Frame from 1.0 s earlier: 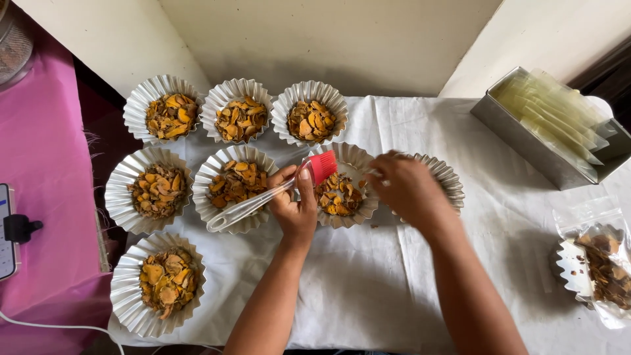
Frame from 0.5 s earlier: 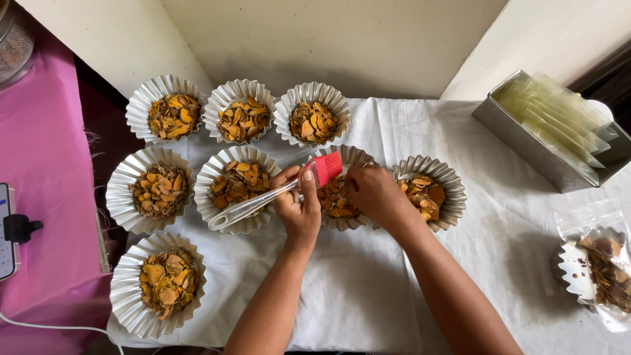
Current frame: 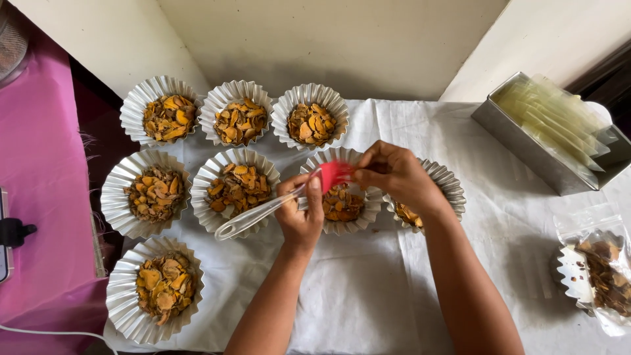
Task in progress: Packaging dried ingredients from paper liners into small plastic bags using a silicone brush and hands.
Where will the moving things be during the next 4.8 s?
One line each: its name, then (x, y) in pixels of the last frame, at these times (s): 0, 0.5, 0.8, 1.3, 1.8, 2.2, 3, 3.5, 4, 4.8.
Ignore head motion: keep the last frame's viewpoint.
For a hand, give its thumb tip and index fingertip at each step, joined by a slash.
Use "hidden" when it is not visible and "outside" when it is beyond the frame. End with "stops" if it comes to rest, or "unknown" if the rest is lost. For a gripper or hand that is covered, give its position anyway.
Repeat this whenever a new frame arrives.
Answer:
red silicone brush with clear handle: (286, 198) (276, 193) (275, 191) (263, 195) (252, 252) (289, 296) (308, 179) (320, 120) (283, 182) (291, 189)
left hand: (317, 183)/(308, 178) (307, 175)/(297, 169) (305, 171)/(295, 166) (294, 170)/(283, 165) (294, 225)/(276, 215) (313, 254)/(295, 249) (344, 184)/(334, 176) (330, 154)/(324, 150) (320, 172)/(313, 161) (325, 178)/(318, 166)
right hand: (354, 176)/(357, 167) (405, 176)/(404, 168) (406, 174)/(405, 162) (412, 181)/(407, 156) (413, 182)/(409, 160) (413, 184)/(410, 164) (373, 181)/(367, 168) (340, 191)/(346, 183) (363, 172)/(362, 170) (379, 169)/(377, 165)

